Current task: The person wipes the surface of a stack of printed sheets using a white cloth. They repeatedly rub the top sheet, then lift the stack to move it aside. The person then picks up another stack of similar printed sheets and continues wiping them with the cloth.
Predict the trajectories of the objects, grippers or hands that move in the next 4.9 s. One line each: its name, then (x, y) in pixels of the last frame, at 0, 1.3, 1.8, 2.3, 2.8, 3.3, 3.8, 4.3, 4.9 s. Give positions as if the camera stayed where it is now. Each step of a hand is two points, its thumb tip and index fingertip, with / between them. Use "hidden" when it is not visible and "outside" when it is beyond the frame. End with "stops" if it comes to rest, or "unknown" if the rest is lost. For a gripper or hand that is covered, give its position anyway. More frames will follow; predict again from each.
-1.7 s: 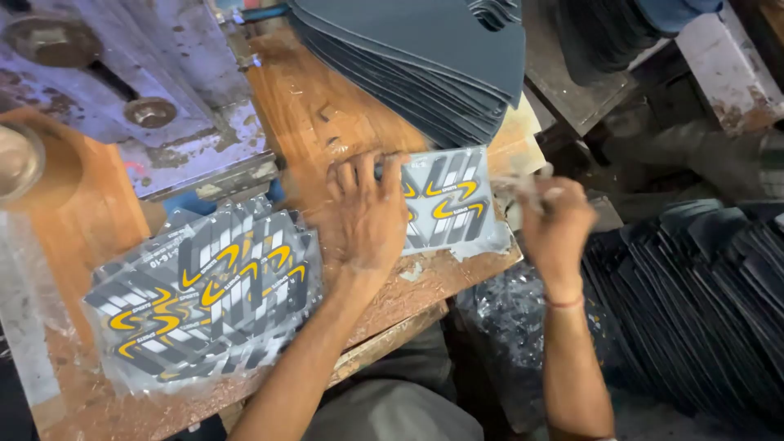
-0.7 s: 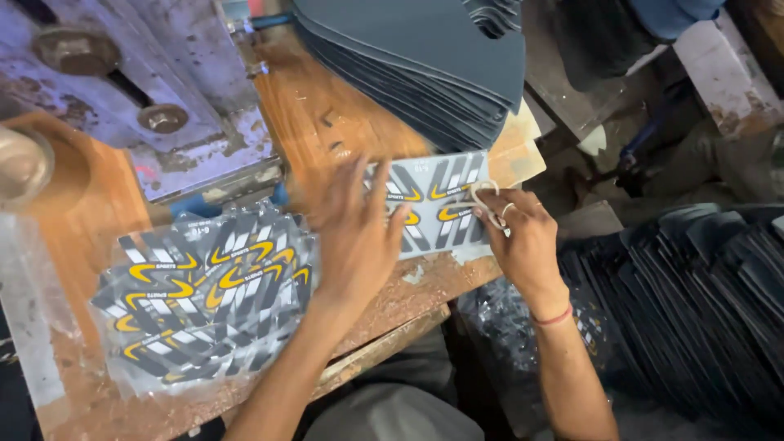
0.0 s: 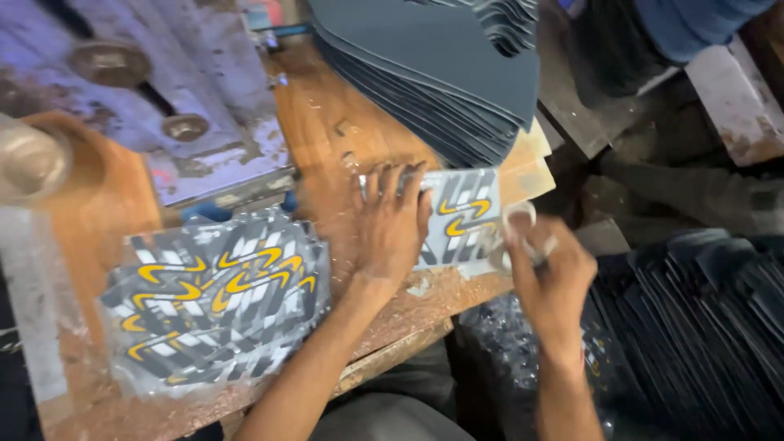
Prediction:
white cloth: (517, 233) (476, 199) (476, 211) (546, 291) (550, 288) (444, 169) (510, 213) (457, 289) (535, 283)
printed transparent sheet: (431, 218) (431, 218) (431, 218) (433, 230) (231, 315) (214, 292) stops
left hand: (429, 196)/(421, 168) (432, 194)/(419, 173) (432, 195)/(423, 181) (432, 202)/(434, 184) (212, 287)/(209, 266) (413, 190)/(401, 163) (413, 198)/(411, 174) (412, 201)/(413, 178) (404, 216)/(411, 199)
right hand: (505, 232)/(507, 226) (469, 211)/(479, 198) (489, 232)/(475, 217) (544, 307)/(549, 289) (550, 299)/(557, 271) (444, 179)/(450, 173) (506, 218)/(511, 217) (466, 301)/(462, 289) (533, 295)/(536, 296)

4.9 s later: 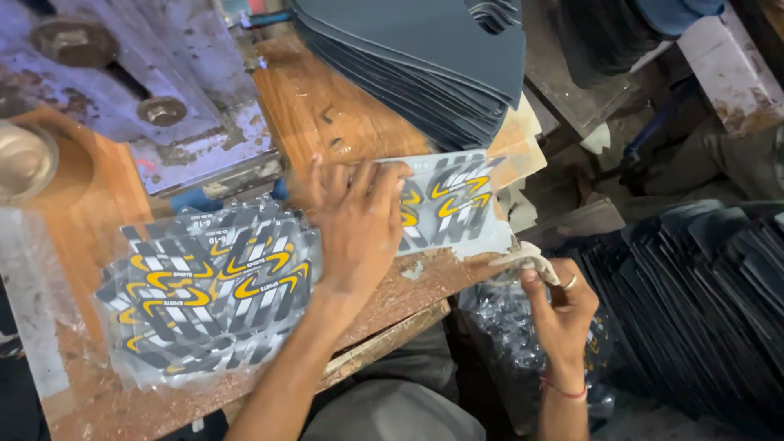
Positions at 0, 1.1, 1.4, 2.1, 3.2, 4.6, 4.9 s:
white cloth: (529, 260) (425, 213) (500, 195) (509, 272) (434, 244) (466, 164) (445, 158)
printed transparent sheet: (423, 202) (210, 268) (210, 268) (210, 268) hidden hidden hidden
printed transparent sheet: hidden (425, 201) (425, 201) (438, 214) (203, 275) hidden hidden
printed transparent sheet: hidden hidden hidden hidden (423, 210) (214, 295) (205, 285)
left hand: (395, 193)/(401, 175) (409, 175)/(405, 148) (424, 176)/(409, 153) (416, 193)/(410, 187) (392, 187)/(388, 169) (274, 242)/(235, 215) (406, 184)/(387, 144)
right hand: (527, 272)/(530, 273) (433, 232)/(431, 219) (495, 205)/(504, 203) (515, 279)/(518, 276) (447, 250)/(446, 240) (460, 173)/(467, 166) (441, 172)/(447, 163)

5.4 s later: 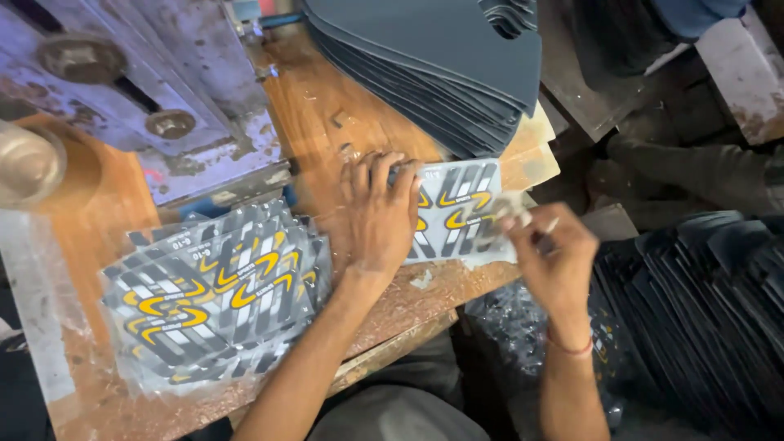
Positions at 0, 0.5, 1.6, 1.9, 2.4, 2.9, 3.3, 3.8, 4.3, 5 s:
white cloth: (512, 218) (457, 291) (432, 201) (508, 214) (454, 285) (524, 292) (469, 166) (454, 236) (456, 256) (502, 287)
printed transparent sheet: (435, 212) (436, 215) (193, 296) (193, 296) (193, 296) (193, 296) hidden hidden hidden hidden
printed transparent sheet: hidden hidden (430, 212) (430, 212) (430, 214) (347, 250) (202, 283) stops
left hand: (420, 185)/(417, 162) (423, 185)/(420, 172) (414, 185)/(408, 154) (415, 186)/(415, 164) (415, 186)/(413, 173) (302, 255)/(306, 235) (406, 221)/(391, 168) (418, 181)/(414, 158) (418, 182)/(421, 161) (431, 179)/(421, 155)
right hand: (501, 229)/(501, 225) (473, 311)/(471, 299) (442, 219)/(443, 205) (507, 222)/(518, 233) (465, 308)/(464, 301) (523, 306)/(526, 301) (466, 178)/(476, 169) (453, 251)/(457, 244) (470, 282)/(472, 277) (501, 299)/(505, 295)

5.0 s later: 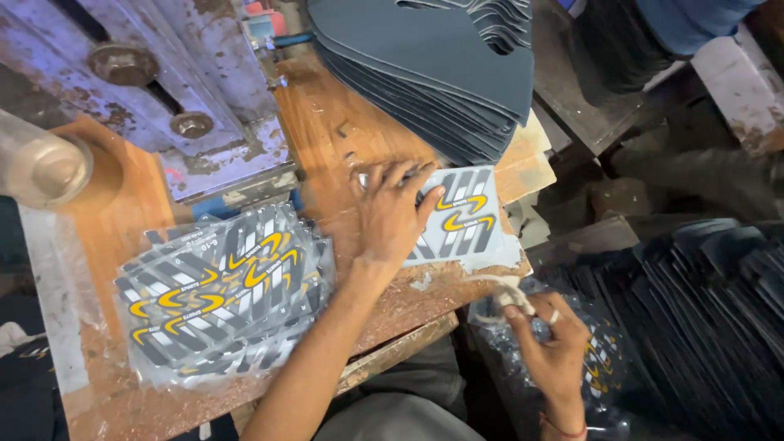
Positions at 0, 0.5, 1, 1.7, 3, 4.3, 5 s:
white cloth: (512, 296) hidden hidden (562, 291) (513, 208) (476, 170) (511, 217)
printed transparent sheet: (429, 216) (445, 215) (444, 216) (243, 310) (226, 292) hidden hidden
left hand: (443, 193)/(433, 170) (452, 192)/(440, 188) (448, 206)/(437, 202) (273, 284)/(266, 253) (430, 203)/(434, 173) (420, 223)/(408, 178) (428, 194)/(433, 175)

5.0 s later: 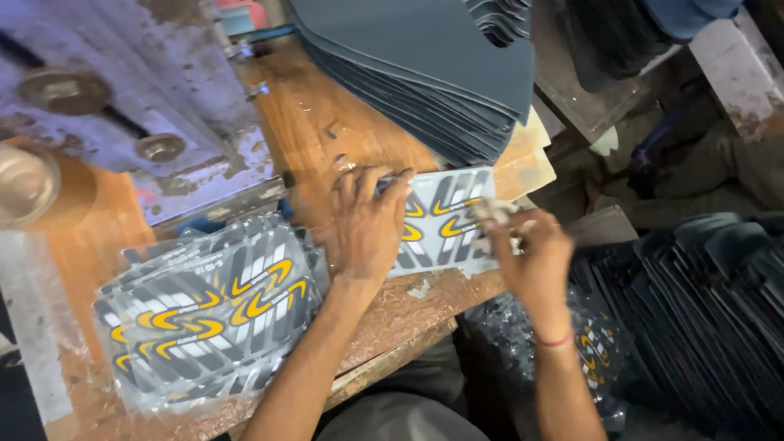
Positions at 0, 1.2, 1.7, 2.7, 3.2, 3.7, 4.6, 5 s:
white cloth: (494, 217) (532, 285) (443, 183) (479, 217) (437, 308) (560, 281) (450, 236) (479, 234)
printed transparent sheet: (429, 223) (215, 329) (207, 326) (207, 326) (207, 326) hidden hidden hidden
printed transparent sheet: hidden (427, 228) (427, 228) (427, 228) (423, 226) (305, 306) (202, 312) (202, 312)
left hand: (407, 195)/(411, 174) (207, 293)/(200, 268) (416, 194)/(398, 164) (409, 202)/(412, 182) (412, 207)/(418, 184) (265, 280)/(270, 260) (406, 197)/(407, 174) (429, 203)/(408, 181)
right hand: (492, 223)/(504, 229) (538, 292)/(537, 282) (448, 203)/(446, 182) (489, 234)/(489, 228) (461, 332)/(456, 322) (558, 299)/(559, 295) (464, 241)/(464, 233) (481, 255)/(481, 246)

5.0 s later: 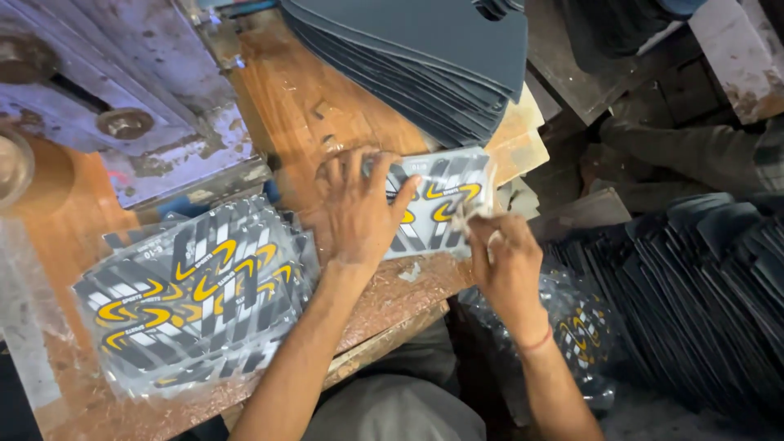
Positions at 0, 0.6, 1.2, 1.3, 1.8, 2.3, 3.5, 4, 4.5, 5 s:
white cloth: (469, 216) (527, 270) (437, 149) (431, 148) (494, 192) (431, 292) (424, 189) (439, 139) (460, 224) (496, 281)
printed transparent sheet: (419, 205) (415, 239) (191, 291) (191, 291) (191, 291) (191, 291) hidden hidden hidden hidden
printed transparent sheet: hidden (416, 206) (416, 206) (416, 206) (416, 206) (414, 204) (187, 306) stops
left hand: (418, 185)/(396, 163) (395, 235)/(380, 228) (398, 194)/(374, 148) (405, 175)/(387, 141) (403, 179)/(405, 157) (405, 175)/(405, 163) (398, 189)/(378, 147) (403, 186)/(397, 157) (399, 204)/(408, 162) (428, 187)/(413, 157)
right hand: (472, 236)/(471, 227) (529, 292)/(533, 289) (442, 172)/(448, 166) (435, 171)/(439, 168) (486, 205)/(488, 199) (453, 305)/(445, 295) (433, 196)/(439, 187) (448, 146)/(452, 139) (465, 244)/(465, 237) (498, 292)/(502, 282)

